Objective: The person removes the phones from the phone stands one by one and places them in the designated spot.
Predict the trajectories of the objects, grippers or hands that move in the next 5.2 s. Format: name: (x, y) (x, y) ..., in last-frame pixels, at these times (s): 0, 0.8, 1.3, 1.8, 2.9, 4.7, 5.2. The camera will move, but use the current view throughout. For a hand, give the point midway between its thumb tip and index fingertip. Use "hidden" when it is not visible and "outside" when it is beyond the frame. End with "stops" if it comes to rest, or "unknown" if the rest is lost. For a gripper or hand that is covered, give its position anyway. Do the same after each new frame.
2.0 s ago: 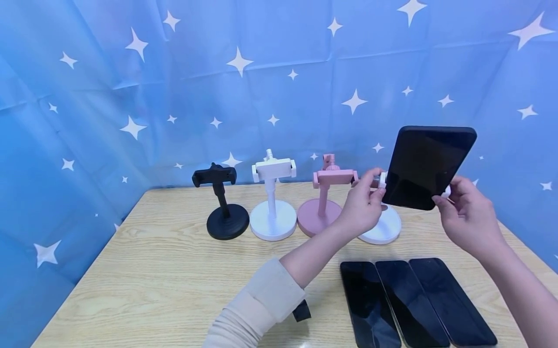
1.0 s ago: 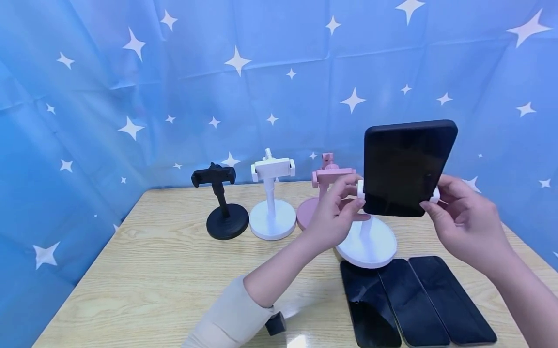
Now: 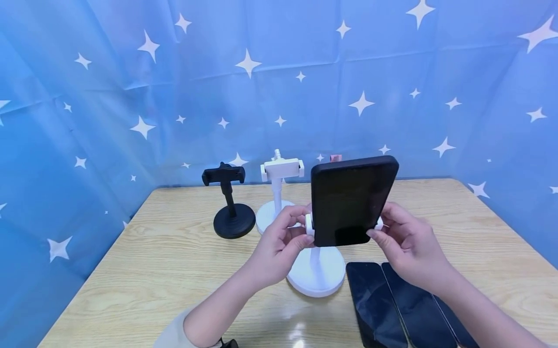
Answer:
black smartphone: (350, 201) (352, 216) (350, 215) hidden (334, 209) hidden hidden
left hand: (321, 226) (320, 238) (333, 229) (340, 230) (331, 236) (339, 236) (341, 228)
right hand: (371, 221) (371, 232) (382, 216) unknown

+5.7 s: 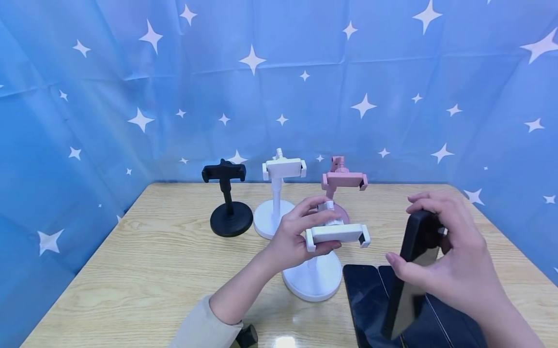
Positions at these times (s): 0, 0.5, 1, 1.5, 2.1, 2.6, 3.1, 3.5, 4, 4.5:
black smartphone: (412, 274) (438, 292) (454, 306) (476, 311) (493, 315) (505, 319) (508, 321) (512, 323) (508, 319) (500, 313)
white phone stand with round base: (321, 252) (322, 247) (347, 240) (366, 235) (386, 229) (398, 223) (400, 210) (396, 206) stops
left hand: (345, 232) (349, 222) (378, 210) (405, 203) (431, 202) (443, 195) (444, 184) (437, 178) stops
right hand: (408, 237) (420, 253) (430, 267) (447, 273) (459, 279) (466, 284) (470, 286) (472, 286) (468, 285) (464, 277)

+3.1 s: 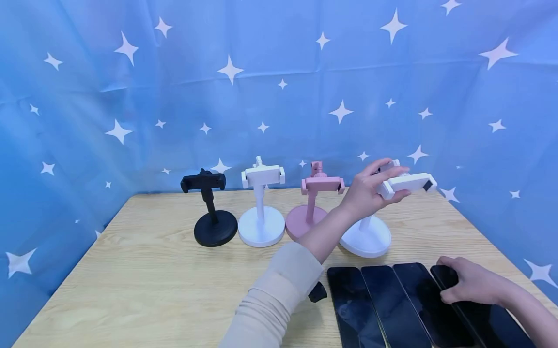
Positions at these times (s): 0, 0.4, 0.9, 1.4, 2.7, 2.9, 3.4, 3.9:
black smartphone: (481, 311) (485, 313) (481, 310) (475, 305) (468, 299) stops
left hand: (415, 183) (409, 178) (406, 178) (406, 177) (405, 175) (406, 175) (405, 173) (400, 174)
right hand: (446, 280) (448, 281) (445, 279) (441, 272) (433, 267) stops

